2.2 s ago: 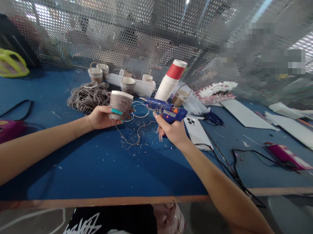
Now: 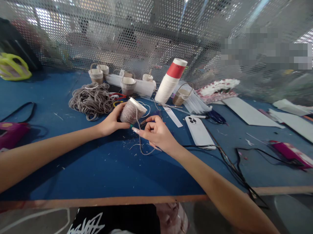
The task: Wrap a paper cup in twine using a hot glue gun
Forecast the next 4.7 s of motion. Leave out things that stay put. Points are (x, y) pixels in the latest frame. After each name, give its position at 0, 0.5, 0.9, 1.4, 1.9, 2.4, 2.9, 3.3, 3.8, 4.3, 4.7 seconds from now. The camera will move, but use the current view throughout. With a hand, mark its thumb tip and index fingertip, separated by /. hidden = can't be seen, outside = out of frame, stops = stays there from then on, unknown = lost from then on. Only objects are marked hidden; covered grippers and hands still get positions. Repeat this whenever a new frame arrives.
left hand: (132, 126)/(131, 103) (128, 127)/(133, 105) (124, 127)/(134, 108) (121, 124)/(133, 110) (119, 122)/(132, 110) (117, 120)/(130, 108) (116, 118)/(131, 107) (115, 118)/(133, 108) (116, 117)/(135, 106) (113, 113)/(131, 107) (115, 114)/(132, 108)
right hand: (134, 129)/(146, 123) (147, 122)/(151, 129) (149, 128)/(152, 134) (149, 128)/(154, 135) (148, 129)/(152, 135) (148, 128)/(150, 135) (148, 127)/(150, 133) (148, 127)/(149, 133) stops

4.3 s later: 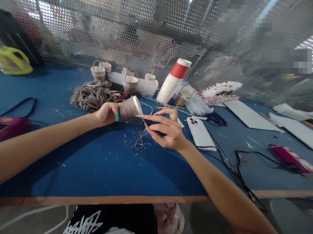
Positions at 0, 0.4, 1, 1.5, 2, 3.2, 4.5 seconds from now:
left hand: (115, 111)/(132, 106) (117, 113)/(134, 107) (116, 111)/(131, 107) (119, 110)/(133, 106) (119, 109)/(131, 105) (117, 104)/(126, 101) (116, 104)/(124, 100)
right hand: (150, 128)/(147, 132) (149, 129)/(149, 132) (152, 131)/(154, 136) (144, 128)/(148, 130) (147, 126)/(147, 128) (144, 128)/(143, 127) (143, 129)/(140, 120)

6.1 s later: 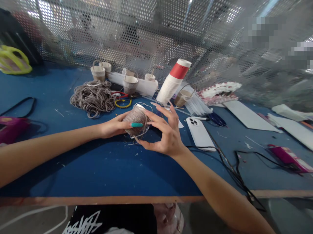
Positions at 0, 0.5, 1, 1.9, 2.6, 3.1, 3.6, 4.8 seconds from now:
twine-wrapped paper cup: (136, 121) (135, 120) (134, 119) (134, 118) (133, 116) (134, 117) (133, 117) (131, 115)
left hand: (136, 125)/(143, 114) (131, 122)/(142, 114) (130, 120)/(141, 114) (128, 116)/(140, 113) (126, 113)/(137, 116) (127, 114)/(140, 115) (127, 114)/(138, 115) (125, 109)/(137, 112)
right hand: (138, 138)/(144, 125) (146, 135)/(153, 134) (153, 134)/(156, 137) (154, 136)/(154, 136) (150, 141)/(150, 139) (149, 139)/(150, 139) (149, 127)/(159, 124) (149, 122)/(146, 117)

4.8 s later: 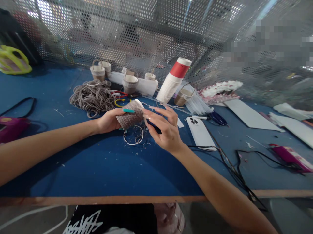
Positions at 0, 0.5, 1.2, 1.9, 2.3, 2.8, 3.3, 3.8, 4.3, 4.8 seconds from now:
twine-wrapped paper cup: (131, 114) (131, 115) (130, 113) (127, 108) (128, 111) (126, 106) (133, 116) (132, 114) (130, 119) (129, 120)
left hand: (125, 109)/(137, 112) (125, 109)/(136, 113) (123, 106)/(136, 110) (118, 100)/(131, 110) (120, 102)/(133, 110) (116, 97)/(131, 109) (121, 108)/(140, 115) (129, 120)/(138, 113) (132, 120)/(139, 115) (127, 119)/(137, 116)
right hand: (149, 122)/(145, 117) (146, 128)/(146, 123) (147, 133)/(148, 127) (147, 132)/(149, 135) (143, 133)/(147, 130) (146, 132)/(147, 134) (137, 133)/(146, 114) (136, 135)/(149, 114) (136, 137)/(139, 128) (139, 133)/(148, 127)

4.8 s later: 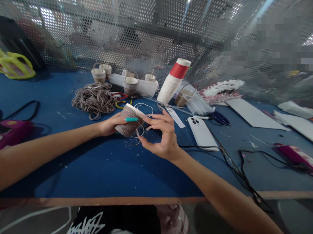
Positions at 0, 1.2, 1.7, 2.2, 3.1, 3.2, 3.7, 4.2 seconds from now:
twine-wrapped paper cup: (130, 121) (134, 116) (130, 111) (123, 100) (127, 109) (128, 110) (128, 110) (129, 114)
blue hot glue gun: (157, 125) (157, 125) (157, 125) (157, 125) (172, 105) (173, 105) (171, 108) (170, 108)
left hand: (128, 120)/(138, 117) (131, 123)/(137, 112) (132, 119)/(131, 106) (124, 105)/(125, 94) (130, 114)/(133, 108) (130, 114)/(134, 109) (132, 114)/(134, 109) (126, 121)/(138, 109)
right hand: (140, 134)/(148, 128) (148, 126)/(157, 119) (148, 141)/(144, 135) (152, 129)/(159, 125) (165, 110)/(165, 112) (169, 104)/(164, 111) (156, 113)/(164, 117) (161, 112)/(160, 121)

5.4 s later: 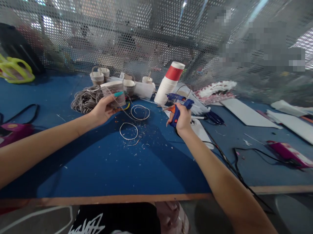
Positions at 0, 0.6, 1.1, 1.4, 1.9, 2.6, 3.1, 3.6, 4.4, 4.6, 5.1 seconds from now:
twine-wrapped paper cup: (113, 95) (126, 112) (129, 114) (130, 114) (130, 115) (130, 113) (131, 113) (130, 113) (129, 113) stops
blue hot glue gun: (179, 105) (167, 111) (158, 118) (158, 118) (157, 119) (158, 118) (158, 118) (160, 117) (160, 117) stops
left hand: (118, 97)/(118, 96) (132, 116)/(131, 112) (134, 121)/(132, 113) (135, 121)/(133, 112) (135, 124)/(132, 111) (131, 121)/(132, 111) (131, 121)/(133, 110) (128, 121)/(132, 111) (127, 122)/(133, 113) (127, 121)/(133, 113) (124, 120)/(132, 112)
right hand: (173, 102)/(173, 109) (156, 114)/(157, 126) (145, 123)/(156, 140) (145, 122)/(155, 139) (145, 123)/(157, 141) (145, 123)/(158, 142) (146, 124)/(157, 141) (147, 124)/(158, 140) (147, 124)/(158, 139) (148, 124)/(158, 138) (149, 124)/(157, 134)

